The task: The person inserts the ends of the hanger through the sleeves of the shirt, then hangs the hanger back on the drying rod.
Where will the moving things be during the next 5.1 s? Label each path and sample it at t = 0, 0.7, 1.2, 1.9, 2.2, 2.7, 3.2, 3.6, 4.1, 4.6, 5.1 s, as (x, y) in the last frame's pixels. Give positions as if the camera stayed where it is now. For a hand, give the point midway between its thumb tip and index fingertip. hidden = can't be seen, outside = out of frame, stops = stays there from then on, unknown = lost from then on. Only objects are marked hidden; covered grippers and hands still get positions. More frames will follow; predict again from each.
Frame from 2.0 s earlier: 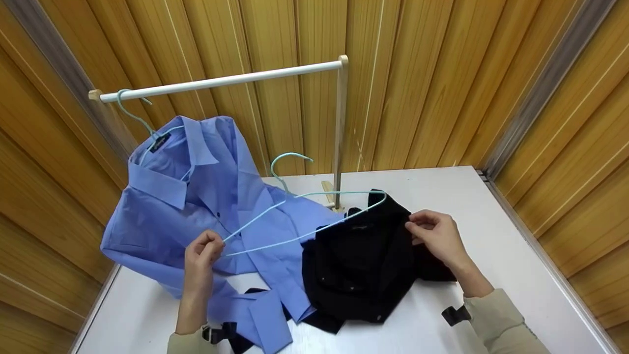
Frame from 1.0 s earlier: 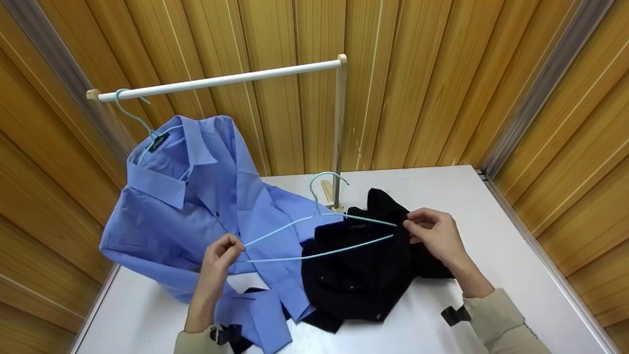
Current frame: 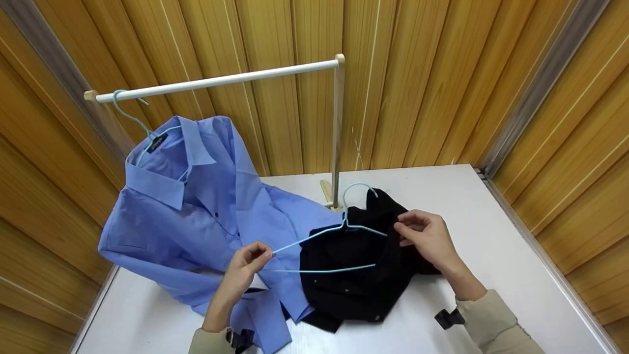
light teal wire hanger: (345, 233) (344, 231) (349, 231) (356, 230) (360, 230) (366, 231) (369, 232) stops
left hand: (277, 257) (284, 270) (290, 272) (300, 271) (303, 271) (308, 270) stops
right hand: (400, 226) (400, 226) (399, 227) (393, 229) (390, 230) (385, 231) (383, 226) (383, 228) (387, 234) (385, 235) (381, 234)

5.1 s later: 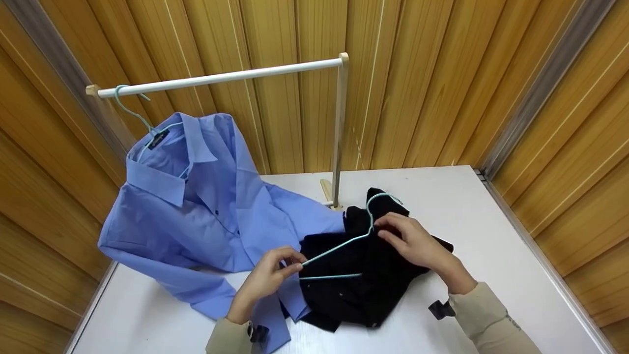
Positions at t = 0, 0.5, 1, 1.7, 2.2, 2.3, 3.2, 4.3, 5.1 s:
light teal wire hanger: (371, 235) (371, 233) (376, 227) (379, 221) (379, 221) (379, 221) (387, 216) (393, 218) (394, 221)
left hand: (310, 267) (311, 265) (306, 256) (305, 265) (316, 272) (316, 273) (303, 259) (291, 247) (284, 239)
right hand: (382, 233) (381, 232) (387, 226) (391, 220) (391, 219) (392, 219) (399, 217) (404, 220) (405, 224)

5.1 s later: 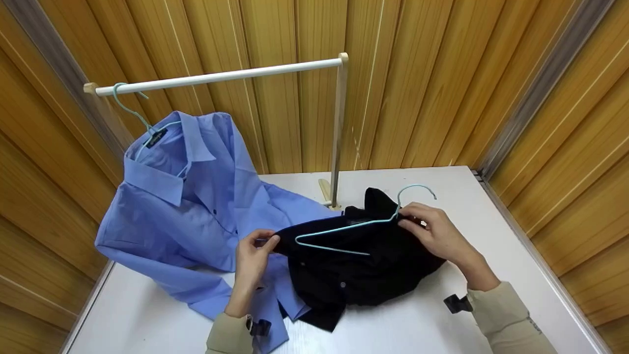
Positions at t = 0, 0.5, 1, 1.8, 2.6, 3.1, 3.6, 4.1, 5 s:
light teal wire hanger: (392, 221) (389, 222) (388, 221) (378, 222) (369, 220) (368, 220) stops
left hand: (282, 238) (280, 235) (281, 234) (301, 236) (325, 238) (336, 242) (340, 239) (323, 227) (365, 250)
right hand: (403, 224) (401, 224) (399, 222) (389, 222) (380, 222) stops

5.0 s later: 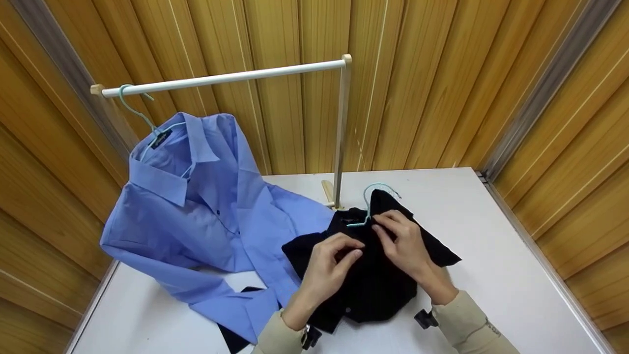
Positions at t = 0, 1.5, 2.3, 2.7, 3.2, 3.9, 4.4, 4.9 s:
light teal wire hanger: (367, 223) (374, 220) (371, 225) (366, 229) (366, 229) (355, 219) stops
left hand: (368, 251) (312, 229) (311, 243) (320, 246) (320, 246) (309, 237) (308, 239) (304, 244)
right hand: (379, 224) (383, 223) (381, 226) (376, 231) (376, 231) (390, 226) (394, 227) (396, 226)

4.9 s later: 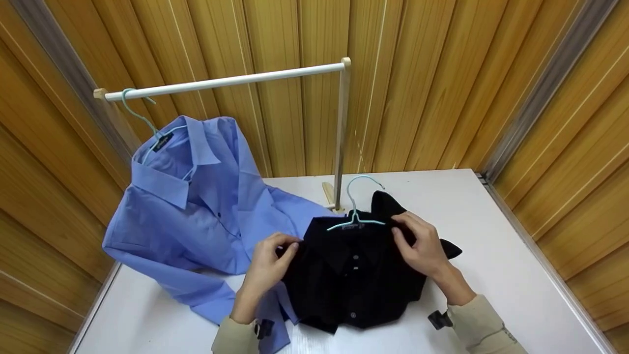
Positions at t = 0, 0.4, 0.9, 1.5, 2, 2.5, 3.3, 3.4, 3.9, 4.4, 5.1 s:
light teal wire hanger: (356, 222) (357, 222) (352, 221) (330, 212) (310, 206) (291, 201) (269, 193) (265, 191) (254, 186) (229, 182) (202, 176)
black button-up shirt: (356, 270) (356, 271) (354, 269) (345, 263) (334, 255) (323, 252) (308, 245) (305, 244) (295, 239) (284, 232) (271, 226)
left hand: (305, 246) (306, 255) (301, 253) (284, 251) (266, 250) (252, 250) (234, 250) (232, 249) (219, 250) (202, 250) (186, 251)
right hand: (396, 227) (398, 226) (397, 225) (413, 219) (423, 219) (417, 229) (388, 246) (383, 248) (371, 245) (387, 238) (396, 246)

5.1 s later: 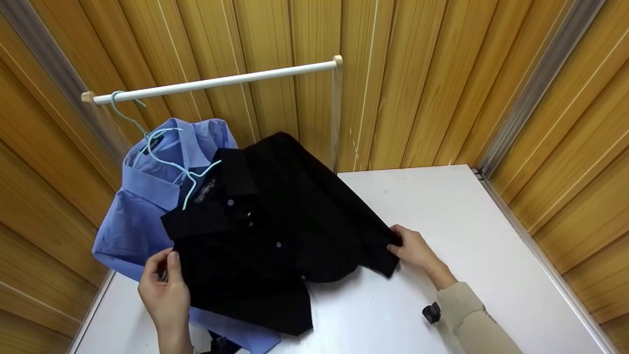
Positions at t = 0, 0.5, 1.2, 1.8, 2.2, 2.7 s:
light teal wire hanger: (195, 178) (169, 174) (160, 162) (155, 153) (151, 147) (152, 141)
black button-up shirt: (266, 227) (253, 222) (245, 215) (242, 211) (239, 207) (238, 206)
left hand: (180, 254) (165, 254) (153, 245) (149, 235) (145, 230) (146, 223)
right hand: (393, 244) (391, 248) (379, 256) stops

